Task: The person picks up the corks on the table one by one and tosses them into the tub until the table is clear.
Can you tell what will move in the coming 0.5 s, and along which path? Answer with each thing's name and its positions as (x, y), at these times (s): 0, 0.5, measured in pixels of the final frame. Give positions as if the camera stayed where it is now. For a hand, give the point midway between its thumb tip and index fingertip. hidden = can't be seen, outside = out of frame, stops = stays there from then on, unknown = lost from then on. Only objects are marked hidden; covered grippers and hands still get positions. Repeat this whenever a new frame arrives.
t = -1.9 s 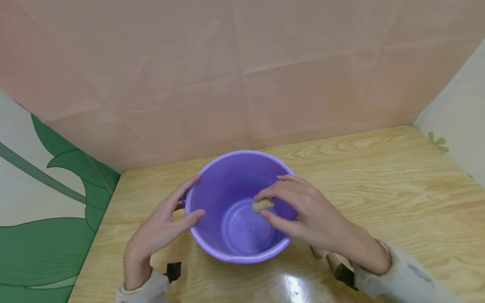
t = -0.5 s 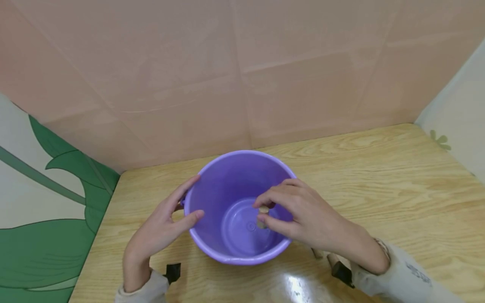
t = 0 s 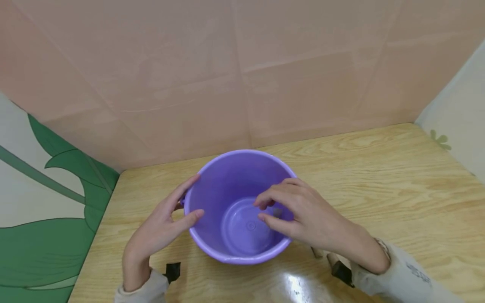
right hand: (267, 213) (295, 200)

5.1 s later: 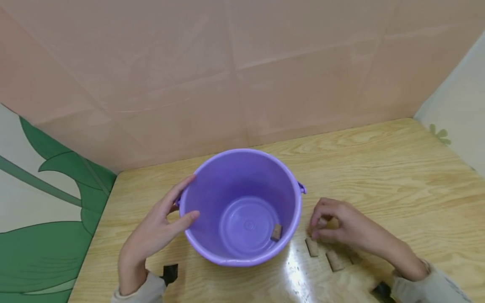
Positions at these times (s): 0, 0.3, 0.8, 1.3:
brown cork with a dark band: (321, 224) (319, 221) (321, 204) (332, 185)
right hand: (320, 235) (320, 231) (321, 214) (337, 194)

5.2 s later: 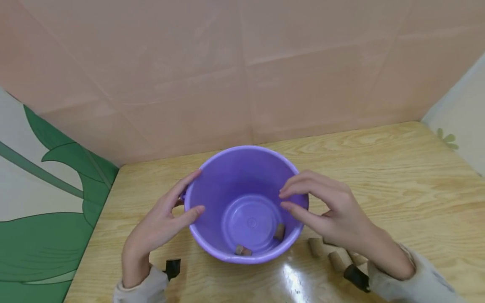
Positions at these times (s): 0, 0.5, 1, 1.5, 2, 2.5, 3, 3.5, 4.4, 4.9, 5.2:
tan cork: (331, 242) (331, 242) (331, 242) (331, 242) (331, 242) (331, 242) (331, 242) (332, 240) (331, 234) (328, 230) (328, 228)
right hand: (292, 204) (316, 207) (342, 210) (342, 215) (336, 217) (329, 225) (329, 229) (328, 237) (330, 238) (328, 233) (326, 232)

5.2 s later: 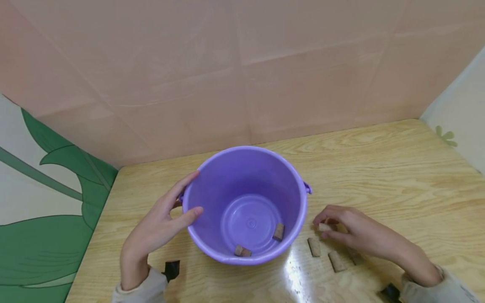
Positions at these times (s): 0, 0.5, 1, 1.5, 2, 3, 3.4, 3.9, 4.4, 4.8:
tan cork: (326, 227) (326, 223) (326, 223) (325, 217) (328, 196) (315, 194) (303, 198) (288, 197) (269, 200) (260, 201)
right hand: (326, 231) (326, 226) (327, 226) (325, 221) (327, 200) (316, 196) (305, 200) (289, 200) (269, 206) (260, 207)

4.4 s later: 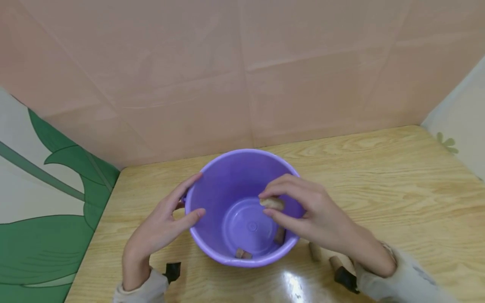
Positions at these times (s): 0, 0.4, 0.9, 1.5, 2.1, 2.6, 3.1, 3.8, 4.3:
tan cork: (272, 203) (264, 203) (263, 207) (262, 207) (250, 242) stops
right hand: (271, 209) (262, 210) (263, 212) (265, 211) (266, 208) (302, 186) (334, 192) (329, 212) (315, 230)

